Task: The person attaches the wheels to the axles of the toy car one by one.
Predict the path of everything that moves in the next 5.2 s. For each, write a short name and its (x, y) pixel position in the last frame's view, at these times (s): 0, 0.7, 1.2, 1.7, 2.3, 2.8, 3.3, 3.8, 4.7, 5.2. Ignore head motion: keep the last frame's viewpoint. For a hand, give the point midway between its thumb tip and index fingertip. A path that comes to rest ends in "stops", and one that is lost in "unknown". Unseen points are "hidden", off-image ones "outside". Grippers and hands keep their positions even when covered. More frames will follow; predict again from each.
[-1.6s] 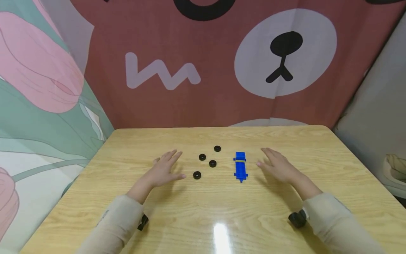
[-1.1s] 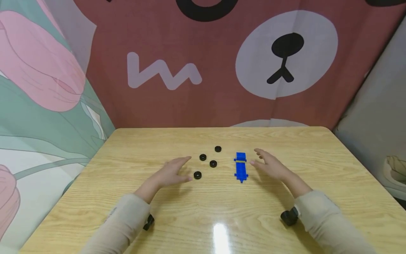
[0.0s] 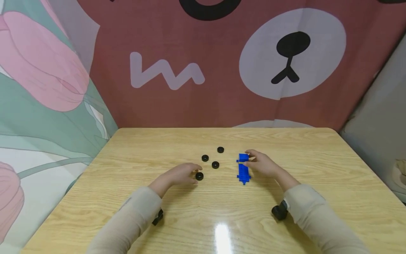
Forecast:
blue toy truck body: (244, 169) (243, 169) (243, 172) (244, 173) (240, 174) (240, 173) (236, 177) stops
black toy wheel: (199, 176) (199, 176) (199, 177) (198, 178) (200, 175) (208, 171) (216, 169) (220, 165) (224, 163) (225, 163)
left hand: (202, 176) (203, 179) (203, 181) (202, 181) (204, 176) (212, 172) (220, 170) (223, 166) (227, 165) (228, 164)
right hand: (246, 157) (243, 158) (243, 161) (244, 161) (240, 161) (241, 160) (238, 163) stops

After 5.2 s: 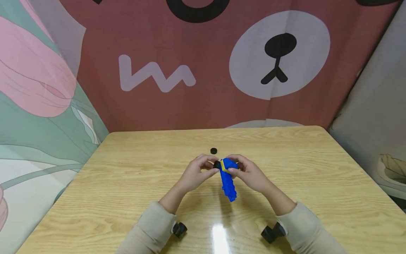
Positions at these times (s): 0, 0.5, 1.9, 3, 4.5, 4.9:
black toy wheel: (217, 164) (219, 167) (223, 168) (226, 168) (226, 170) (222, 166)

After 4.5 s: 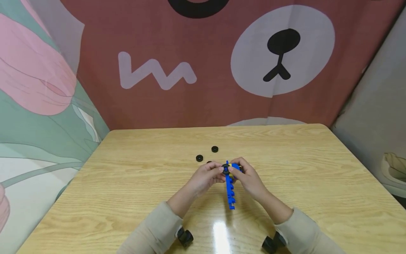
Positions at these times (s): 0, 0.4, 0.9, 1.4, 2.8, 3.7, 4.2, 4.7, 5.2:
blue toy truck body: (230, 184) (226, 180) (224, 178) (229, 180) (234, 177) (236, 174) (234, 172) (231, 171) (232, 169)
black toy wheel: (226, 169) (222, 165) (220, 163) (224, 165) (230, 163) (234, 160) (235, 157) stops
left hand: (226, 169) (222, 166) (219, 163) (213, 161) (214, 163) (213, 168) (214, 169) (212, 167) (217, 167)
right hand: (230, 167) (228, 165) (229, 164) (234, 166) (238, 163) (242, 161) (242, 160) stops

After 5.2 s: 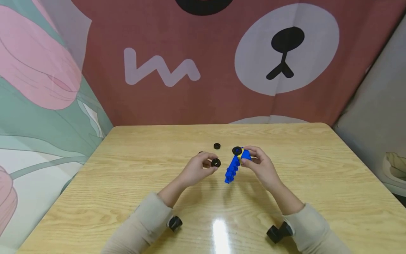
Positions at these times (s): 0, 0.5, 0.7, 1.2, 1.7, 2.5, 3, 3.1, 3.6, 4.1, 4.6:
black toy wheel: (216, 163) (222, 163) (224, 165) (226, 167) (228, 168) (227, 172) stops
left hand: (220, 164) (226, 164) (227, 165) (230, 168) stops

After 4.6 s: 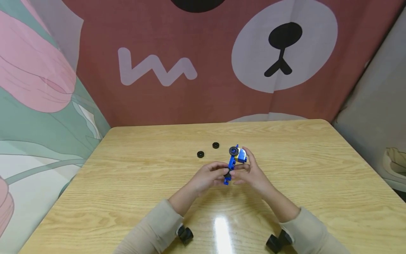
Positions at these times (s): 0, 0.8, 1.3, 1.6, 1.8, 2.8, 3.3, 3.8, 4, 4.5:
blue toy truck body: (232, 164) (234, 164) (234, 164) (234, 165) (234, 164) (232, 165) (230, 168) (229, 174) (227, 176) (225, 178)
black toy wheel: (233, 151) (236, 150) (237, 151) (236, 152) (237, 150) (234, 151) (231, 154) (226, 160) (224, 162) (221, 166)
black toy wheel: (228, 173) (228, 173) (229, 173) (229, 173) (229, 173) (225, 171) (221, 174) (221, 183) (219, 184) (216, 187)
left hand: (231, 168) (230, 168) (232, 169) (231, 170) (231, 169) (227, 168) (224, 164) stops
right hand: (240, 158) (242, 159) (242, 160) (241, 160) (241, 159) (243, 155) (240, 158) (235, 161) (233, 163) (230, 166)

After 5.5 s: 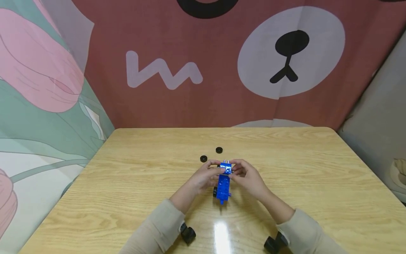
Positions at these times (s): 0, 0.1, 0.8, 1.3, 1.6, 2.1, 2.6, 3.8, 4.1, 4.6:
blue toy truck body: (224, 182) (223, 181) (217, 178) (211, 174) (211, 173) (211, 171) (207, 169) (207, 163) (207, 162) (211, 163)
black toy wheel: (215, 192) (214, 191) (208, 188) (202, 184) (203, 183) (203, 182) (200, 180) (200, 174) stops
left hand: (225, 166) (223, 166) (216, 163) (209, 160) (207, 159) (205, 158) (201, 158) (199, 151) (199, 150) (203, 150)
right hand: (231, 169) (232, 168) (231, 159) (226, 151) (224, 149) (220, 151) (221, 152) (219, 150) (220, 150) (223, 152)

